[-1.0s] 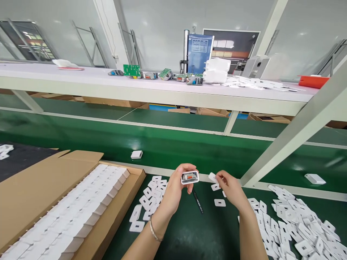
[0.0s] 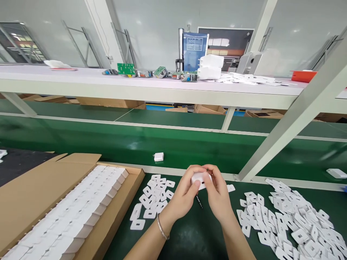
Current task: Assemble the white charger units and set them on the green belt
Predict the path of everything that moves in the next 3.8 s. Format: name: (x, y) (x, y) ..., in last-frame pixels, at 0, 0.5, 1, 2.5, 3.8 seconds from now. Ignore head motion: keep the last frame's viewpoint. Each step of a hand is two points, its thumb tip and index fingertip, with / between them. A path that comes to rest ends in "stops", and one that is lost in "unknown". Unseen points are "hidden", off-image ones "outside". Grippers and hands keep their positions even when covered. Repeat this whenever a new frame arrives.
left hand: (199, 177)/(206, 172) (192, 172)/(204, 174) (190, 174)/(202, 171) (196, 174)/(207, 172) (195, 180)/(209, 175)
right hand: (205, 170)/(199, 170) (206, 171)/(194, 172) (203, 173)/(195, 171) (207, 169)/(200, 173) (201, 181)/(200, 174)

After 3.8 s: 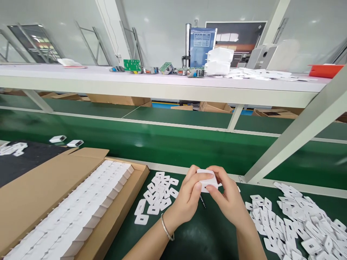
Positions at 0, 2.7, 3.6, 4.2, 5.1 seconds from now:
white charger body: (75, 143) (75, 143) (156, 151) (203, 167) (208, 170)
white slotted cover plate: hidden (218, 181) (215, 181) (226, 164) (214, 174)
left hand: (199, 181)/(214, 176) (99, 224)/(100, 210) (159, 152)/(156, 149) (194, 155)/(206, 161) (198, 167)/(212, 165)
right hand: (206, 182)/(205, 174) (222, 181)/(217, 176) (216, 184)/(217, 182) (228, 164)/(225, 166) (221, 170)/(220, 169)

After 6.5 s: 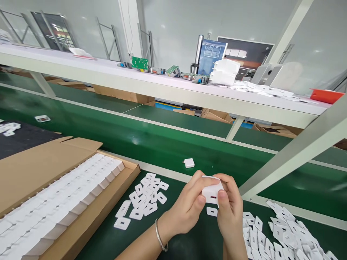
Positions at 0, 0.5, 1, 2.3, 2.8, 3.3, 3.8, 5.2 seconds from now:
white charger body: (212, 189) (210, 187) (212, 187) (212, 189) (206, 197) (203, 198) (202, 199) (198, 188)
white slotted cover plate: (213, 198) (210, 193) (211, 194) (211, 197) (203, 200) (200, 202) (199, 203) (197, 191)
left hand: (207, 195)/(221, 184) (203, 188)/(216, 180) (208, 192)/(217, 184) (210, 197)/(218, 186) (203, 192)/(213, 191) (200, 193)/(210, 193) (200, 195)/(209, 196) (195, 181)/(204, 181)
right hand: (217, 186)/(213, 179) (217, 186)/(212, 177) (229, 185)/(211, 176) (226, 185)/(209, 169) (216, 199)/(211, 186) (213, 203)/(211, 200) (213, 201)/(213, 207) (221, 186)/(220, 170)

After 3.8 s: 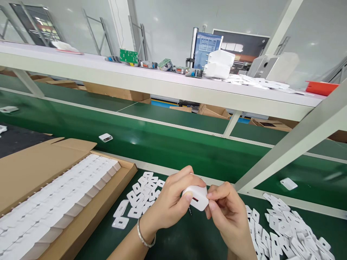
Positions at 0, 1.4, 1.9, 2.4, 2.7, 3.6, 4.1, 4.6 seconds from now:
white charger body: (197, 196) (194, 184) (199, 184) (203, 185) (202, 185) (205, 183) stops
white slotted cover plate: (195, 199) (193, 187) (199, 187) (202, 190) (202, 191) (206, 185) (205, 189) (203, 192)
left hand: (196, 192)/(206, 192) (191, 178)/(200, 177) (196, 181)/(205, 176) (196, 183)/(211, 179) (198, 184)/(211, 181) (202, 180)/(213, 176) (200, 183)/(215, 180) (190, 174)/(203, 168)
right hand: (209, 197)/(210, 203) (218, 181)/(217, 165) (216, 180)/(206, 168) (209, 182)/(200, 173) (210, 182)/(200, 174) (211, 175)/(200, 175) (210, 180)/(202, 174) (215, 187)/(206, 170)

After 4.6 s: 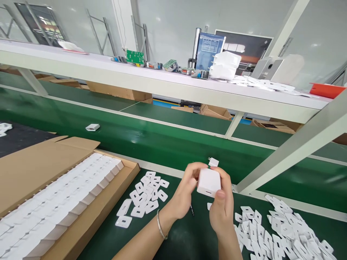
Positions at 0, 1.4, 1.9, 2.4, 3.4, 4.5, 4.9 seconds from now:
white charger body: (209, 182) outside hidden hidden hidden hidden hidden
white charger body: (93, 127) (93, 127) (93, 127) (93, 127) (164, 144) (194, 195) (189, 195)
white slotted cover plate: hidden (222, 200) (222, 200) (218, 195) (222, 189) (218, 204) (207, 205)
left hand: (195, 175)/(207, 169) outside unknown

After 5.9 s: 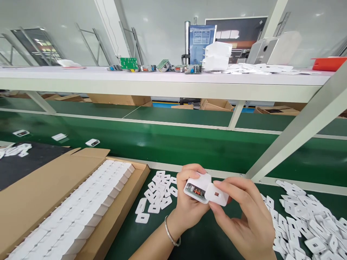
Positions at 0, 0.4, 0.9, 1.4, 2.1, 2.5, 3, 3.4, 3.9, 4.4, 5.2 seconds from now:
white charger body: (197, 188) (179, 174) (174, 167) (176, 170) (186, 182) (187, 185) (188, 186) (188, 187) (192, 186) (179, 161) (198, 168)
white slotted cover plate: (216, 194) (215, 177) (210, 180) (204, 183) (204, 183) (204, 183) (204, 183) (204, 183) (204, 183) (204, 183) (210, 168)
black tweezers: (202, 199) (202, 199) (202, 197) (216, 171) (244, 213) (224, 229) (224, 230) (229, 228) (243, 218) (213, 180) (204, 199)
left hand: (218, 195)/(199, 179) (195, 170)/(180, 165) (191, 165)/(179, 160) (193, 167)/(180, 162) (203, 179)/(189, 172) (205, 182)/(190, 174) (205, 181)/(189, 176) (204, 182)/(190, 177) (204, 181)/(193, 177) (192, 159)/(181, 157) (190, 161)/(199, 166)
right hand: (216, 195)/(214, 185) (212, 179)/(209, 175) (199, 185)/(201, 184) (219, 165)/(217, 158) (235, 208)/(217, 205) (211, 218)/(195, 222) (210, 220)/(194, 221) (216, 219)/(200, 223) (225, 202)/(209, 210) (213, 179)/(205, 177) (211, 171)/(210, 166)

